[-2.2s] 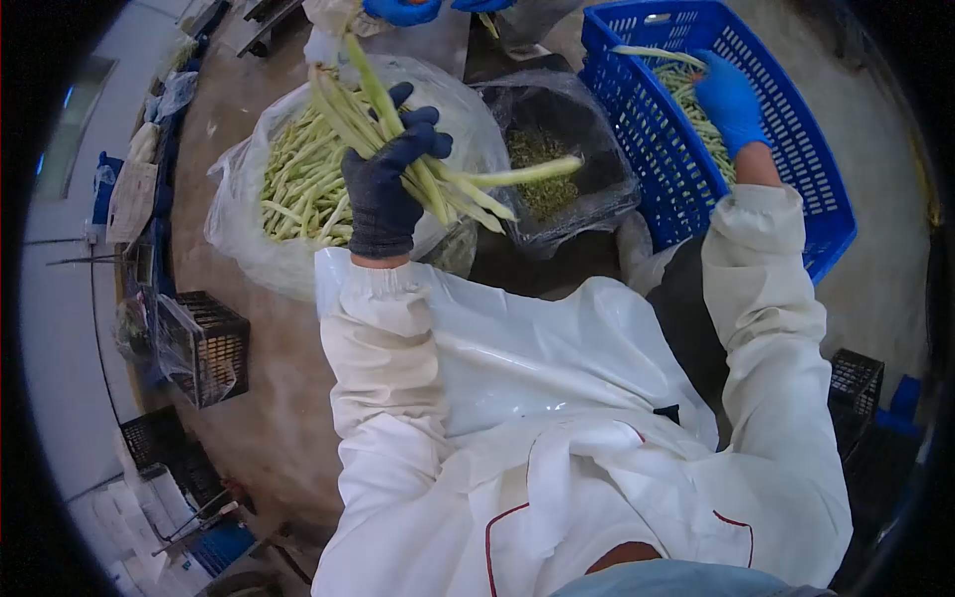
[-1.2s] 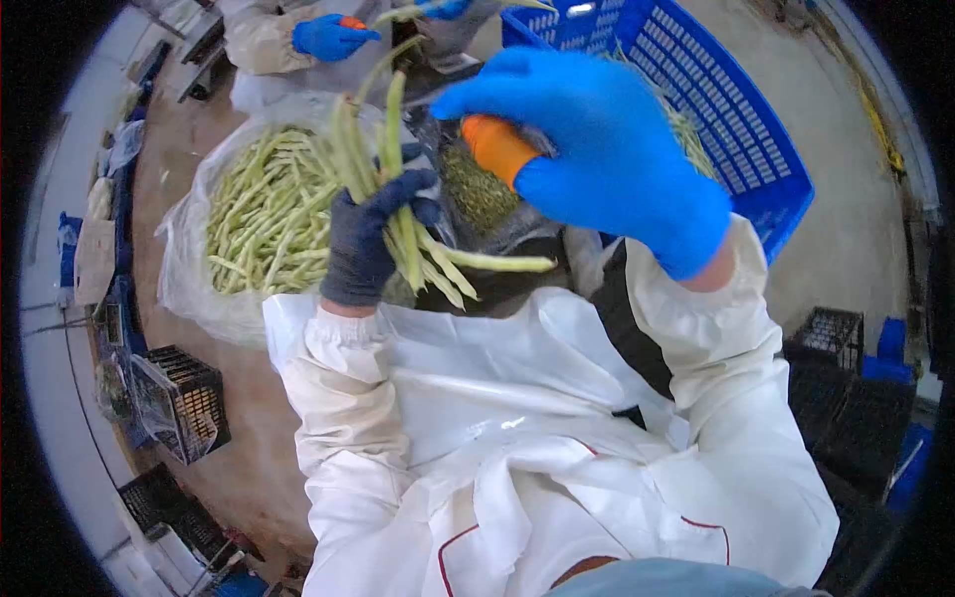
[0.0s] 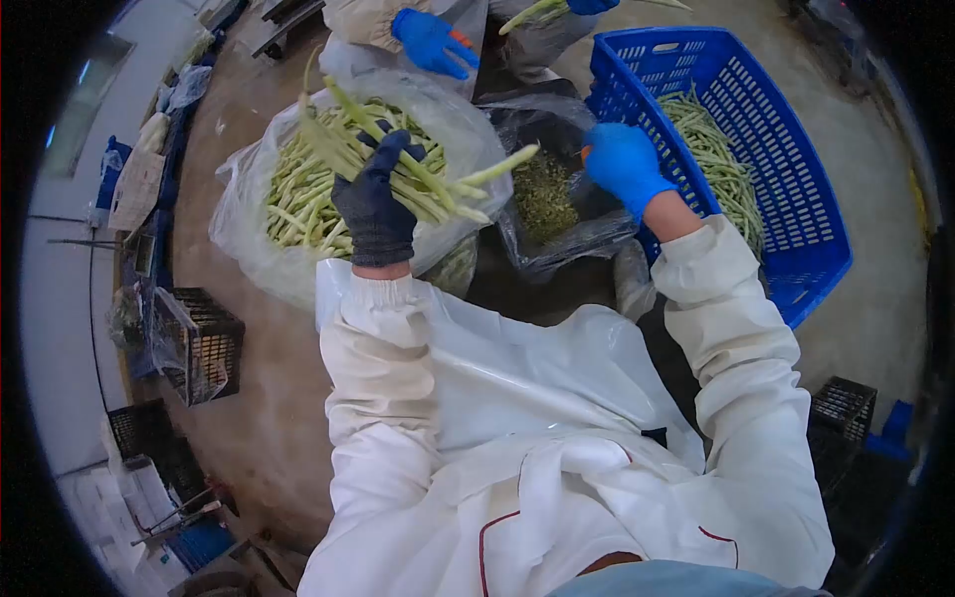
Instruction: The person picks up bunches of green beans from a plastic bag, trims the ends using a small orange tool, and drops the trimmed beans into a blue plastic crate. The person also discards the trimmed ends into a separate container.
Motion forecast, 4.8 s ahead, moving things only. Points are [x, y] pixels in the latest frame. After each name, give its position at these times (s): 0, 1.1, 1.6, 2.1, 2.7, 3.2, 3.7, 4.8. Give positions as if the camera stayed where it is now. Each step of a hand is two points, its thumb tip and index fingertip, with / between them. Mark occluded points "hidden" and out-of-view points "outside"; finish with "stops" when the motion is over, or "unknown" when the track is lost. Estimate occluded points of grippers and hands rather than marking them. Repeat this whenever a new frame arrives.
bunch of green beans: [385, 161] [429, 170] [481, 199] [441, 181] [455, 171] [452, 176] [468, 182] [430, 174]
small orange trimming tool: [586, 154] [520, 205] [648, 71] [520, 225] [546, 188] [543, 200] [536, 194] [632, 144]
single green bean: hidden hidden [533, 245] [507, 203] [475, 153] [482, 145] [509, 180] hidden
left hand: [399, 145]/[393, 134] [437, 139]/[440, 129] [504, 186]/[507, 169] [453, 151]/[453, 142] [483, 158]/[483, 141] [476, 155]/[473, 135] [497, 171]/[493, 147] [441, 148]/[451, 119]
right hand: [589, 154]/[589, 146] [519, 205]/[513, 188] [649, 64]/[647, 64] [524, 212]/[519, 194] [534, 188]/[511, 150] [541, 199]/[530, 178] [535, 191]/[525, 177] [629, 136]/[622, 102]

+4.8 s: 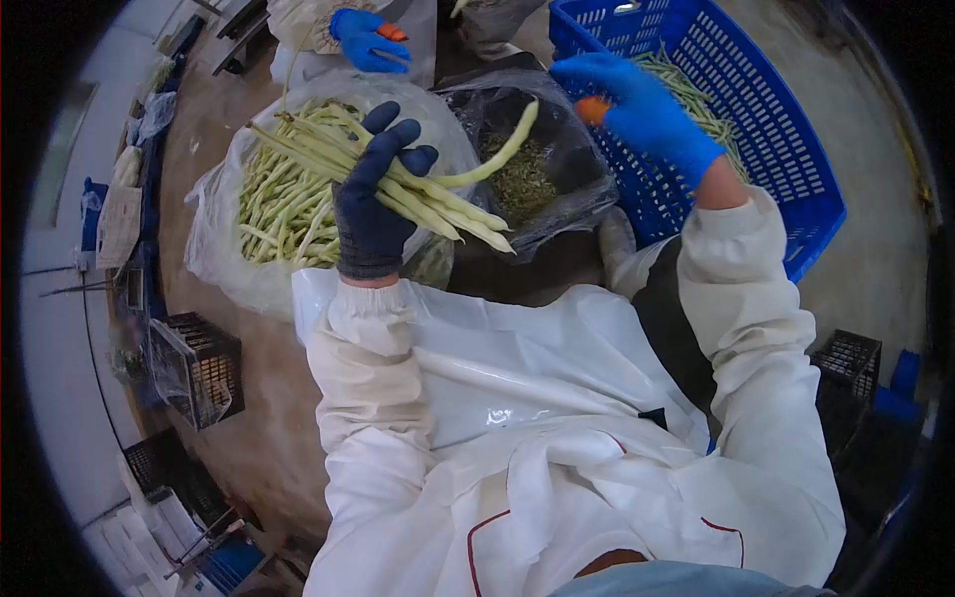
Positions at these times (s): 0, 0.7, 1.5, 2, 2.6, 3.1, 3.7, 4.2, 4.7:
bunch of green beans: [376, 175] [399, 180] [448, 200] [422, 190] [284, 196] [448, 193] [423, 186] [314, 195] [316, 181]
small orange trimming tool: [592, 110] [536, 192] [529, 145] [518, 154] [568, 143] [504, 137] [499, 170] [582, 141] [527, 165]
curved green bean: [492, 163] [465, 148] hidden hidden hidden hidden hidden hidden hidden
curved green bean: hidden hidden [508, 257] [499, 239] [363, 163] [477, 237] [459, 223] [390, 178] [475, 136]
left hand: [382, 147]/[392, 113] [417, 155]/[418, 140] [482, 195]/[487, 170] [453, 181]/[455, 153] [304, 165]/[295, 150] [485, 202]/[479, 174] [454, 175]/[450, 161] [298, 161]/[311, 141] [342, 149]/[329, 128]
right hand: [588, 102]/[576, 67] [532, 194]/[523, 177] [519, 148]/[496, 141] [503, 162]/[488, 169] [572, 134]/[567, 125] [492, 140]/[472, 128] [488, 166]/[477, 152] [577, 138]/[545, 108] [511, 171]/[510, 163]

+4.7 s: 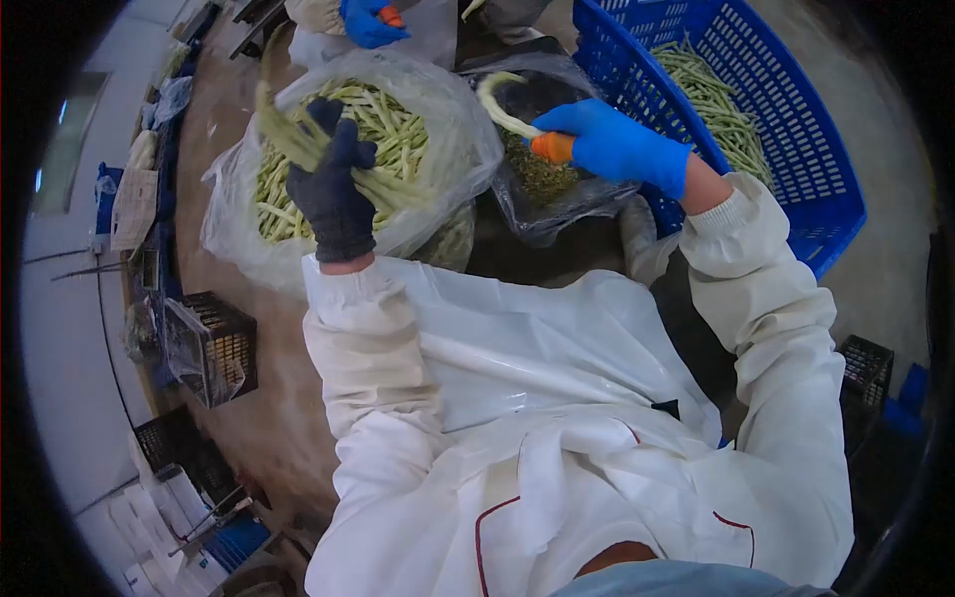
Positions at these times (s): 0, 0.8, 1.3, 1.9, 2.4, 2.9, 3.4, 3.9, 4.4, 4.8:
bunch of green beans: [336, 157] [461, 143] [473, 208] [445, 166] [448, 170] [286, 200] [402, 164] [460, 168] [483, 176] [340, 166]
small orange trimming tool: [551, 146] [556, 150] [567, 155] [553, 131] [537, 179] [516, 177] [495, 175] [604, 85] [547, 113] [568, 163]
long green bean: hidden [502, 143] [545, 263] [537, 199] [533, 212] [341, 175] [467, 156] [748, 109] hidden hidden
single green bean: hidden hidden hidden hidden hidden hidden hidden [478, 131] [512, 143] [391, 152]
left hand: [362, 124]/[350, 104] [484, 163]/[473, 144] [500, 250]/[525, 227] [477, 160]/[487, 135] [481, 163]/[476, 138] [272, 170]/[281, 128] [422, 140]/[423, 106] [495, 156]/[500, 137] [511, 162]/[515, 149] [328, 128]/[337, 117]
right hand: [535, 152]/[533, 144] [555, 142]/[545, 138] [542, 173]/[528, 182] [544, 140]/[524, 146] [530, 184]/[520, 195] [596, 153]/[597, 149] [481, 170]/[459, 152] [606, 78]/[594, 50] [537, 127]/[519, 119] [568, 168]/[567, 162]

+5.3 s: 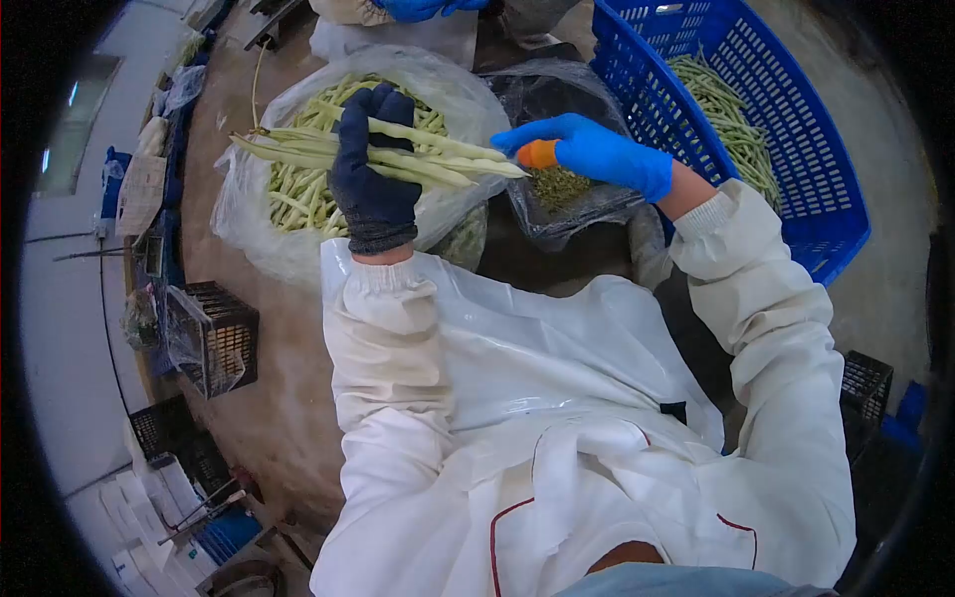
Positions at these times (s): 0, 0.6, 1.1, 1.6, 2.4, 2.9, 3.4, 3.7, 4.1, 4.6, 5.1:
bunch of green beans: [373, 155] [387, 151] [441, 164] [435, 157] [448, 110] [424, 154] [429, 150] [349, 167] [481, 155] [515, 142] [409, 145]
small orange trimming tool: [537, 154] [547, 158] [554, 169] [584, 121] [581, 105] [610, 87] [582, 112] [682, 62] [647, 52] [599, 52] [625, 59]
single green bean: [430, 139] [447, 133] [506, 186] [512, 160] [511, 126] [532, 131] [489, 135] [378, 133] [529, 172] [494, 147] [454, 122]
left hand: [348, 118]/[362, 92] [390, 114]/[394, 112] [480, 147]/[484, 115] [474, 142]/[474, 116] [480, 125]/[461, 134] [466, 133]/[463, 114] [457, 119]/[460, 107] [341, 125]/[349, 116] [516, 147]/[512, 121] [562, 147]/[543, 122] [414, 113]/[421, 91]
right hand: [534, 156]/[507, 146] [539, 159]/[524, 146] [553, 168]/[533, 159] [564, 122]/[550, 124] [570, 96]/[537, 100] [609, 88]/[575, 81] [570, 109]/[549, 119] [669, 57]/[640, 56] [636, 42]/[610, 42] [588, 41]/[559, 27] [617, 45]/[590, 37]

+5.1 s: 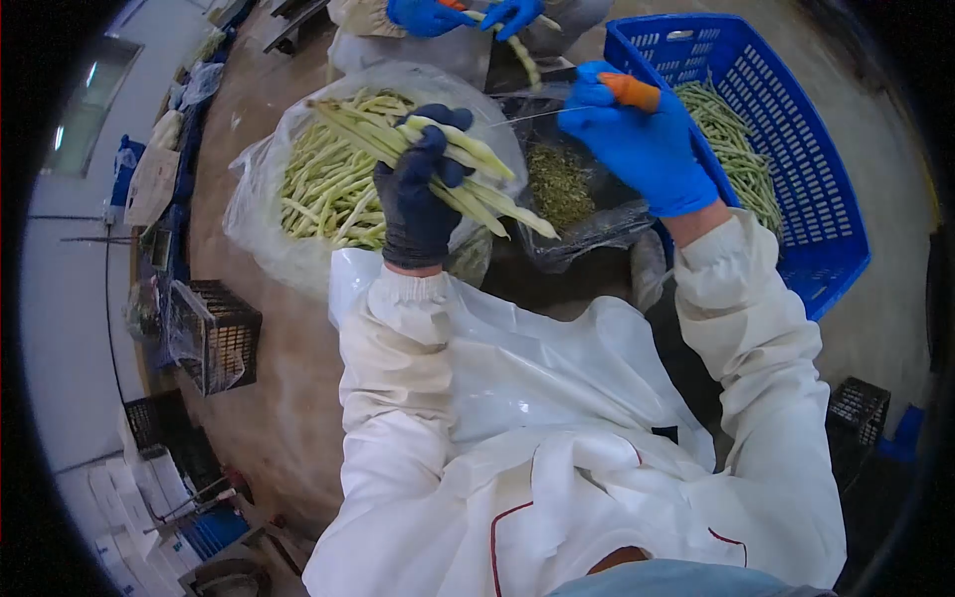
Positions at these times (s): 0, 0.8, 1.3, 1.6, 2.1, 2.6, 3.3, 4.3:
bunch of green beans: [422, 166] [461, 168] [522, 199] [511, 203] [487, 157] [465, 139] [514, 169] [511, 181]
small orange trimming tool: [630, 93] [591, 135] [604, 144] [588, 131] [595, 157] [570, 159] [621, 107] [592, 141]
single green bean: [466, 146] [549, 127] hidden hidden hidden hidden hidden hidden
single green bean: hidden hidden hidden [551, 158] [627, 192] [626, 231] [572, 185] [557, 154]
left hand: [428, 136]/[436, 114] [477, 140]/[485, 115] [550, 184]/[568, 171] [542, 172]/[556, 161] [514, 167]/[518, 161] [466, 145]/[457, 122] [549, 168]/[550, 149] [539, 187]/[546, 171]
right hand: [623, 78]/[598, 70] [586, 134]/[586, 122] [598, 138]/[575, 117] [577, 128]/[565, 125] [593, 149]/[599, 141] [575, 159]/[568, 146] [619, 110]/[597, 115] [580, 150]/[558, 139]

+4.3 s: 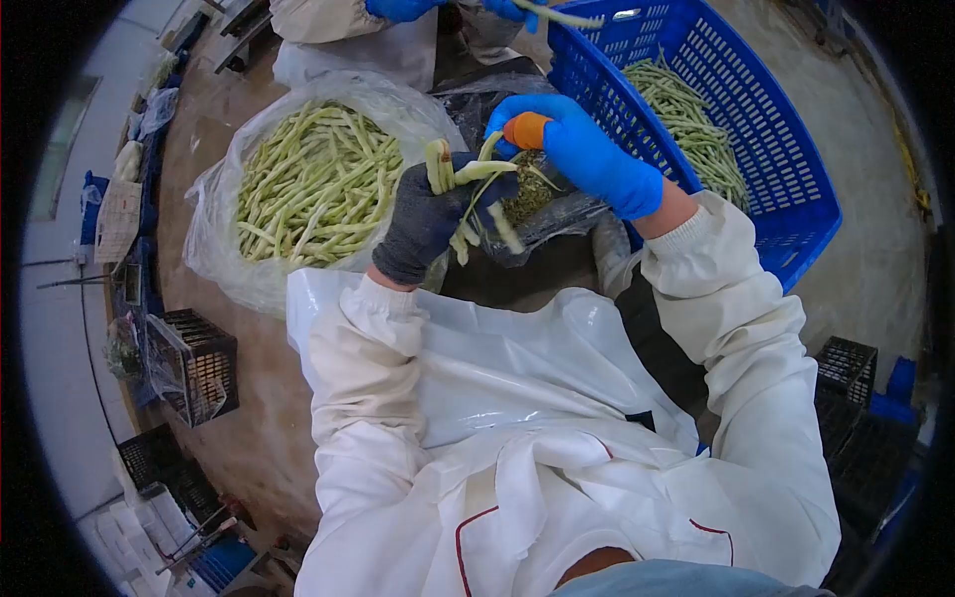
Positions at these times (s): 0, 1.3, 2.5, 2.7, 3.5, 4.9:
bunch of green beans: [448, 182] [279, 171] [273, 204] [299, 204] [437, 160] [273, 197]
small orange trimming tool: [525, 131] [525, 111] [565, 134] [532, 136] [545, 104] [540, 143]
single green bean: [491, 149] [446, 122] [299, 154] [331, 154] hidden hidden
single green bean: hidden hidden hidden hidden [465, 138] [307, 176]
left hand: [476, 186]/[482, 168] [330, 144]/[306, 125] [230, 185]/[231, 149] [258, 171]/[269, 133] [467, 163]/[463, 143] [239, 177]/[238, 148]
right hand: [514, 142]/[489, 134] [515, 110]/[502, 102] [570, 128]/[554, 115] [531, 134]/[502, 98] [536, 96]/[514, 85] [544, 140]/[538, 128]

